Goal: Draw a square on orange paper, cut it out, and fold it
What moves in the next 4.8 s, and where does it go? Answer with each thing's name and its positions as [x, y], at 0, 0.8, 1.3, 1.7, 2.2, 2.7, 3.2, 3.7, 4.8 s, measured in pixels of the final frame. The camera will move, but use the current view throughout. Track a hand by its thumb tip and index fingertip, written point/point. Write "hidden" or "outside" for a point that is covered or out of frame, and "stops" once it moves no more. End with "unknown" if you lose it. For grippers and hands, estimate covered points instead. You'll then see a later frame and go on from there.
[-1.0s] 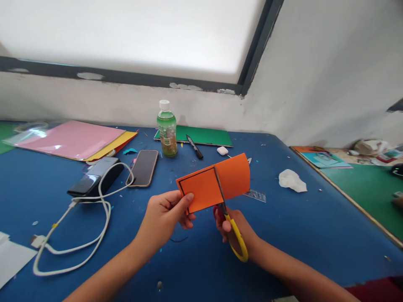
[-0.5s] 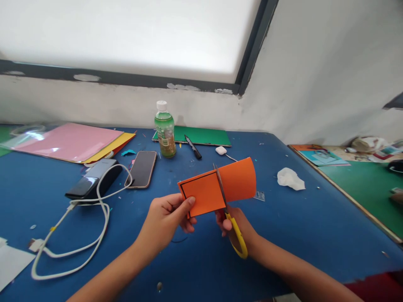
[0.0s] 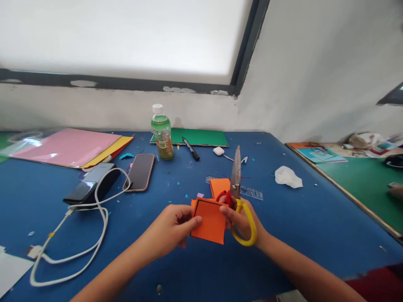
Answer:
red and yellow scissors: [236, 199] [233, 198] [221, 214] [217, 221] [217, 222] [217, 221] [216, 221] [216, 219] [220, 216]
outlined orange paper square: [208, 221] [203, 202] [174, 179] [177, 182] [178, 183] [177, 183] [177, 183] [179, 184] [190, 194]
left hand: [206, 217]/[202, 230] [203, 212]/[206, 211] [182, 194]/[177, 187] [184, 197]/[182, 190] [185, 200]/[183, 191] [184, 200]/[184, 191] [184, 200]/[184, 193] [186, 201]/[186, 194] [195, 211]/[196, 205]
right hand: [220, 206]/[220, 210] [215, 207]/[221, 214] [218, 237]/[211, 214] [203, 247]/[206, 214] [215, 246]/[207, 219] [210, 227]/[208, 225] [205, 228]/[211, 230] [208, 228]/[211, 227] [212, 224]/[215, 223]

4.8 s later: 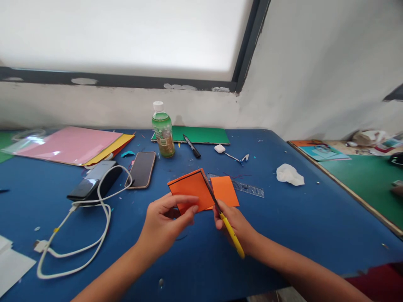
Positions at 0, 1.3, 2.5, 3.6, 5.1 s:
red and yellow scissors: [221, 213] [239, 196] [218, 218] stops
outlined orange paper square: [191, 191] [205, 208] [170, 184] [176, 187] [191, 200]
left hand: [196, 208]/[197, 201] [199, 207]/[197, 201] [182, 197]/[178, 186] [186, 201]/[185, 191] [197, 212]/[201, 205]
right hand: [213, 220]/[216, 219] [216, 212]/[229, 207] [202, 238]/[215, 222] [206, 238]/[209, 227] [215, 230]/[213, 229]

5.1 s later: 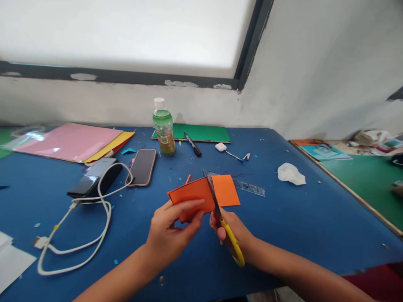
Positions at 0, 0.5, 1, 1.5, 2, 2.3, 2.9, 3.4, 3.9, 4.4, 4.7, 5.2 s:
red and yellow scissors: [221, 220] [222, 206] [215, 192] [217, 199] [234, 190] [243, 183] stops
outlined orange paper square: [192, 199] [191, 195] [180, 186] [166, 175] [169, 181] [182, 190] [192, 191] [197, 188] [197, 191] [197, 191] [197, 193] [193, 199]
large folded orange paper offcut: [226, 190] [226, 190] [226, 190] [226, 190] [239, 184] [250, 178] stops
wide orange paper strip: [203, 204] [203, 204] [203, 204] [193, 207] [220, 184] [223, 184] [230, 185] stops
thin orange paper sliver: hidden hidden [196, 213] [184, 188] [194, 170] [202, 167] stops
left hand: [199, 210]/[203, 203] [196, 209]/[201, 200] [182, 190]/[183, 183] [171, 180]/[162, 155] [170, 185]/[170, 166] [182, 193]/[183, 190] [189, 186]/[194, 190] [197, 193]/[196, 186] [195, 193]/[198, 194] [194, 192]/[197, 195] [194, 194]/[196, 197] [196, 204]/[198, 204]
right hand: [216, 228]/[214, 227] [210, 212]/[221, 214] [215, 200]/[219, 192] [176, 234]/[166, 214] [198, 188]/[193, 178] [202, 185]/[200, 174] [201, 195]/[194, 190] [201, 189]/[203, 184] [202, 186]/[202, 186] [201, 187]/[202, 187] [201, 189]/[202, 189] [200, 200]/[201, 198]

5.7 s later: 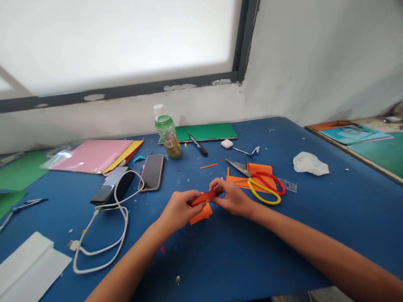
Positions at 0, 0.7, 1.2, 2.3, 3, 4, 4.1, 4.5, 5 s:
outlined orange paper square: [204, 198] [212, 210] [205, 222] [210, 211] [209, 209] [208, 197] [207, 196] [213, 204] [221, 202]
left hand: [203, 205]/[206, 203] [191, 187]/[196, 189] [204, 213]/[207, 216] [202, 208]/[206, 200] [208, 210]/[208, 212] [211, 208]/[206, 194] [211, 205]/[210, 196] [204, 198]/[204, 194] [213, 191]/[217, 188]
right hand: [208, 201]/[211, 194] [223, 201]/[220, 206] [219, 219]/[213, 222] [219, 203]/[216, 207] [211, 206]/[211, 208] [209, 199]/[213, 205] [208, 200]/[215, 205] [216, 196]/[218, 202] [225, 191]/[229, 193]

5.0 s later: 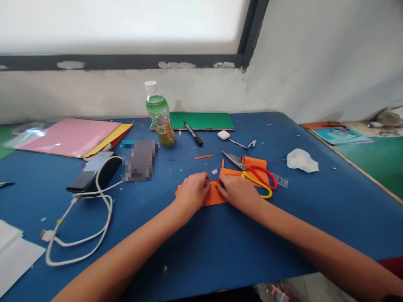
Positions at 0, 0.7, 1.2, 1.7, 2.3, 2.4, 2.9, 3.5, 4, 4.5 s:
left hand: [206, 183]/[210, 180] [208, 188]/[213, 184] [208, 189]/[215, 186] [209, 189]/[213, 187] [210, 190]/[214, 187] [211, 190]/[214, 187] [211, 190]/[214, 187] [212, 190]/[214, 187] [212, 191]/[215, 188] [212, 194]/[215, 188]
right hand: [218, 183]/[222, 185] [221, 186]/[214, 183] [221, 186]/[214, 184] [220, 183]/[216, 179] [219, 186]/[214, 184] [219, 187]/[213, 184] [219, 188]/[212, 184] [219, 190]/[213, 184] [219, 190]/[212, 184] [219, 193]/[211, 187]

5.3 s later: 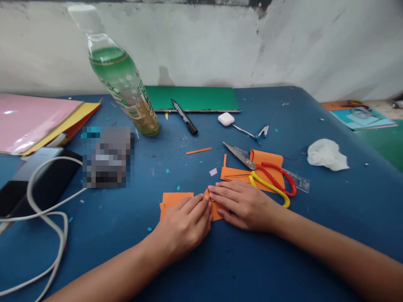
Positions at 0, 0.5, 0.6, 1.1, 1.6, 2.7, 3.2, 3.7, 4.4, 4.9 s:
left hand: [210, 216]/[214, 205] [210, 220]/[214, 208] [210, 220]/[214, 208] [209, 217]/[214, 206] [207, 212]/[213, 202] [207, 213]/[213, 203] [202, 218]/[213, 202] [200, 218]/[214, 201] [203, 215]/[213, 203] [206, 218]/[214, 204]

